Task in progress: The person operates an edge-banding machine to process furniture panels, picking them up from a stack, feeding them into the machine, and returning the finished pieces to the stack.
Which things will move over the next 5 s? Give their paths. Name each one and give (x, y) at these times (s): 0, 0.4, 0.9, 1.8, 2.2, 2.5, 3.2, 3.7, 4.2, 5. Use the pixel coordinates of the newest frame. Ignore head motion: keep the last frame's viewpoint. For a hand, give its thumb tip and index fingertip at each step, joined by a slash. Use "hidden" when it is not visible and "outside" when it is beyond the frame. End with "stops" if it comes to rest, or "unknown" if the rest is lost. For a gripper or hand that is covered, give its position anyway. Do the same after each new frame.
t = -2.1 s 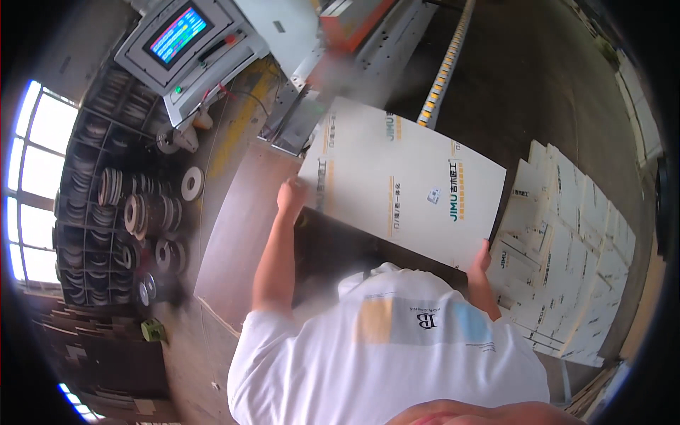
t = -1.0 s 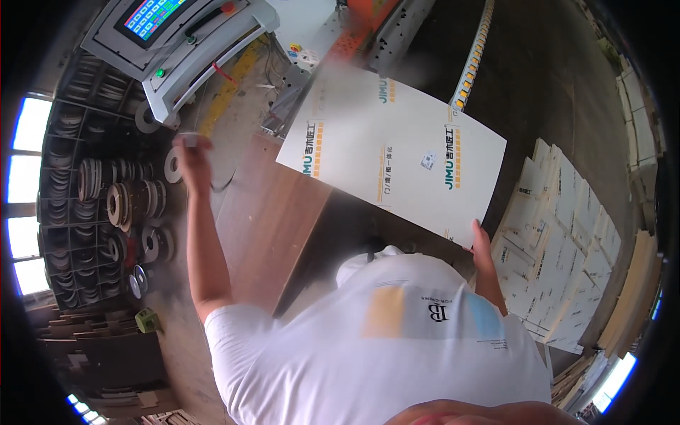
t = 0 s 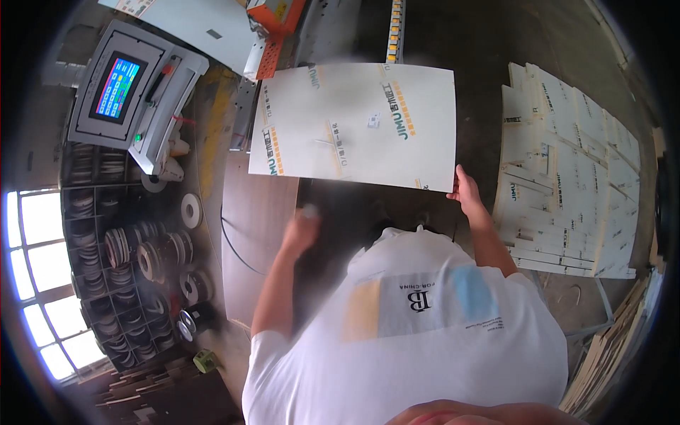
white JIMU panel: (358, 123) (352, 128) (351, 129) (343, 126) (340, 125) (337, 127) (341, 125) (336, 129) (330, 132) (341, 129)
metal air blow gun with hose: (310, 208) (290, 247) (275, 259) (340, 255) (332, 245) (334, 244) (336, 244) (338, 243) (325, 239) (324, 225)
left hand: (313, 216)/(311, 221) (298, 256)/(295, 258) (285, 267)/(283, 272) (344, 261)/(342, 261) (338, 251)/(337, 250) (341, 250)/(340, 249) unknown
right hand: (458, 166)/(448, 176) (455, 161)/(447, 169) (446, 144)/(454, 137) (380, 113)/(385, 110) (384, 112)/(389, 112) (381, 120)/(386, 118) (386, 110)/(389, 110) (380, 131)/(380, 122) (388, 184)/(382, 166) (457, 154)/(453, 159)

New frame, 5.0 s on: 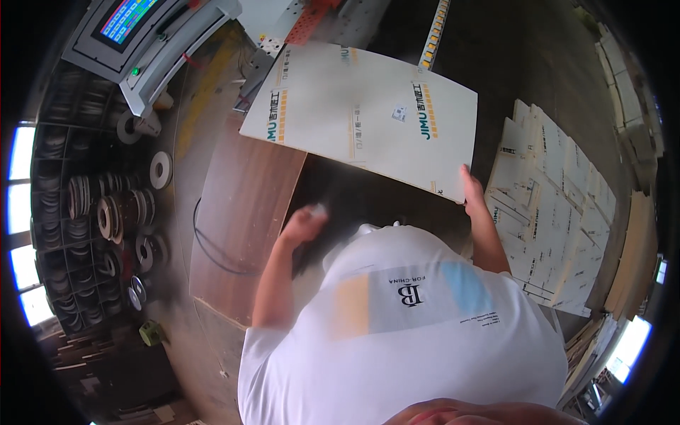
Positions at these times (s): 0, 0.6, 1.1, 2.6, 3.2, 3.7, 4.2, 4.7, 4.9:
white JIMU panel: (367, 113) (367, 106) (386, 74) (457, 3) (457, 3) (457, 3) (457, 3) hidden hidden
metal air blow gun with hose: (318, 210) (273, 196) (306, 184) (221, 65) hidden hidden hidden hidden hidden
left hand: (323, 214)/(320, 220) (286, 196)/(286, 203) (316, 188)/(312, 186) (271, 56)/(270, 55) (452, 180)/(453, 182) (458, 191)/(455, 191) (495, 298)/(495, 294) (509, 338)/(518, 327) (515, 341)/(522, 327)
right hand: (464, 165)/(456, 172) (447, 170)/(433, 171) (453, 140)/(442, 145) (430, 237)/(429, 241) (455, 260)/(449, 259) (465, 283)/(458, 282) (418, 341)/(417, 339) (475, 366)/(474, 363) (495, 369)/(493, 366)

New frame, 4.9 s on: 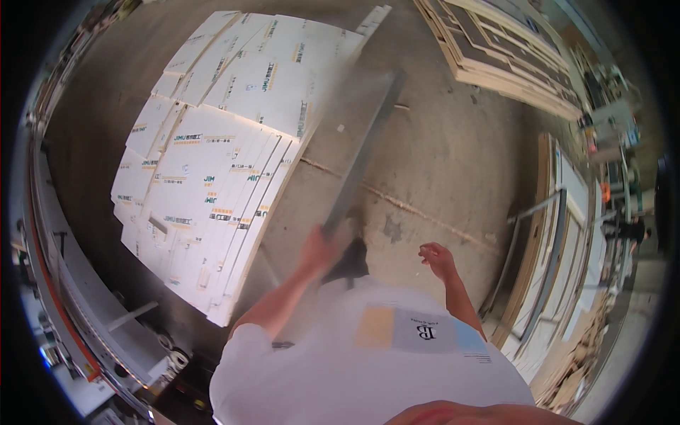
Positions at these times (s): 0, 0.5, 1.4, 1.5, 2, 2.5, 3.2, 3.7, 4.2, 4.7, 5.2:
white JIMU panel: (313, 58) (313, 58) (299, 58) (302, 57) (296, 62) (305, 51) (270, 97) (272, 110) (275, 96) (268, 135) (261, 339)
white JIMU panel: (266, 98) (266, 98) (266, 98) (266, 98) (259, 98) (263, 80) (221, 100) (219, 114) (211, 82) (173, 158) (211, 423)
left hand: (338, 243)/(318, 224) (353, 181)/(339, 176) (319, 78)/(315, 86) (321, 78)/(316, 87) (325, 83)/(318, 86) (307, 62)/(310, 71) (276, 123)/(276, 134) (276, 144)/(277, 158) (274, 124)/(279, 133) (295, 179)/(297, 186) (337, 386)/(338, 378)
right hand: (424, 249)/(421, 248) (422, 78)/(421, 84) (345, 61)/(344, 69) (346, 62)/(345, 70) (347, 44)/(352, 43) (345, 26)/(354, 32) (320, 71)/(328, 69) (321, 88)/(330, 86) (318, 68)/(321, 75) (325, 82)/(316, 84) (269, 281)/(266, 278)

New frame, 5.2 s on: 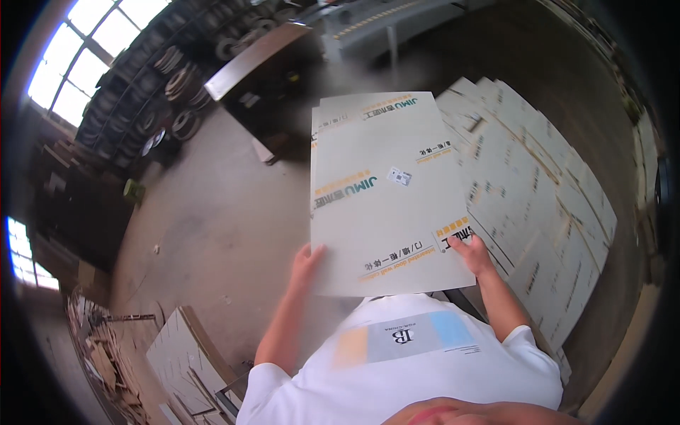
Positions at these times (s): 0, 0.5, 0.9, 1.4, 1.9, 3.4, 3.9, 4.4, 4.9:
metal air blow gun with hose: hidden hidden hidden hidden hidden (293, 5) (286, 5) outside (264, 16)
white JIMU panel: (385, 193) (284, 130) (269, 100) (269, 67) (276, 61) (348, 36) stops
white JIMU panel: (335, 104) (219, 79) (215, 56) (221, 41) (267, 24) stops
left hand: (325, 245)/(327, 246) (241, 168)/(247, 174) (234, 128)/(240, 133) (249, 87)/(244, 89) (281, 67)/(278, 71) (296, 17)/(297, 19) (284, 6)/(283, 8) outside (270, 21)/(266, 21)
right hand: (451, 239)/(449, 233) (329, 123)/(330, 125) (294, 81)/(297, 85) (297, 54)/(303, 54) (316, 36)/(318, 43) (382, 45)/(382, 54) (375, 65)/(379, 72) (380, 61)/(383, 68) (379, 58)/(381, 66)

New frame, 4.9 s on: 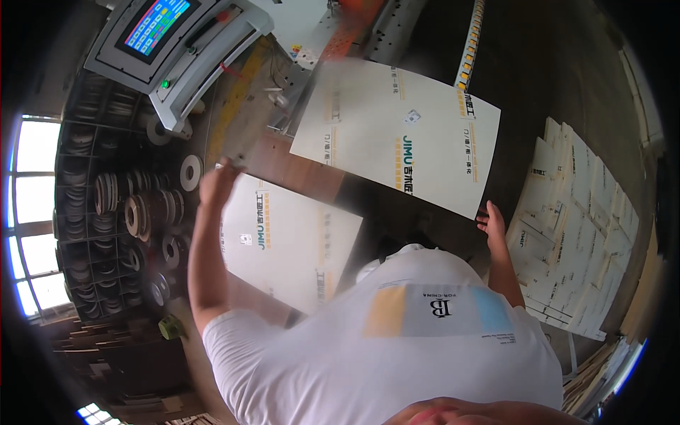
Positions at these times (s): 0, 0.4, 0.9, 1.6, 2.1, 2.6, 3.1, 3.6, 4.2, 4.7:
metal air blow gun with hose: (223, 164) (306, 150) (352, 140) (360, 249) (294, 242) (284, 234) (361, 266) (280, 226) (298, 229) (316, 218)
left hand: (242, 168)/(231, 167) (315, 152)/(315, 162) (355, 144)/(354, 152) (352, 253)/(350, 251) (304, 248)/(303, 251) (295, 241)/(293, 245) (354, 268)/(351, 258) (288, 222)/(292, 230) (312, 232)/(311, 235) (328, 221)/(328, 222)
right hand: (489, 202)/(485, 203) (478, 192)/(470, 195) (478, 197)/(469, 199) (483, 188)/(471, 193) (481, 187)/(473, 192) (481, 185)/(474, 188) (480, 187)/(474, 190) (487, 183)/(477, 190) (475, 189)/(465, 194) (463, 169)/(452, 171)

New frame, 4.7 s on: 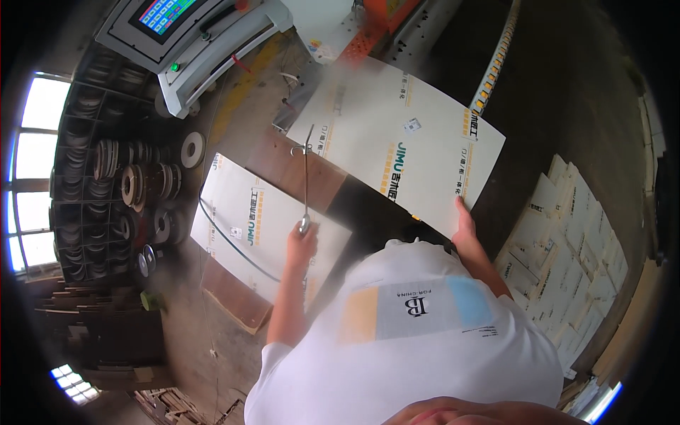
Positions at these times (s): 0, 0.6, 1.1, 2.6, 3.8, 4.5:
metal air blow gun with hose: (305, 222) (340, 240) (267, 287) (331, 261) (302, 197) (331, 294)
white JIMU panel: (402, 138) (434, 102) (446, 80) (446, 80) hidden hidden
white JIMU panel: (266, 228) (266, 228) (266, 228) (394, 193) (398, 168) (395, 172)
left hand: (316, 226)/(316, 227) (348, 248)/(343, 249) (279, 286)/(279, 290) (332, 262)/(326, 265) (316, 201)/(314, 213) (328, 304)/(323, 293)
right hand: (459, 195)/(448, 195) (482, 147)/(472, 150) (422, 180)/(418, 184) (484, 207)/(475, 209) (464, 224)/(452, 226) (459, 225)/(449, 228)

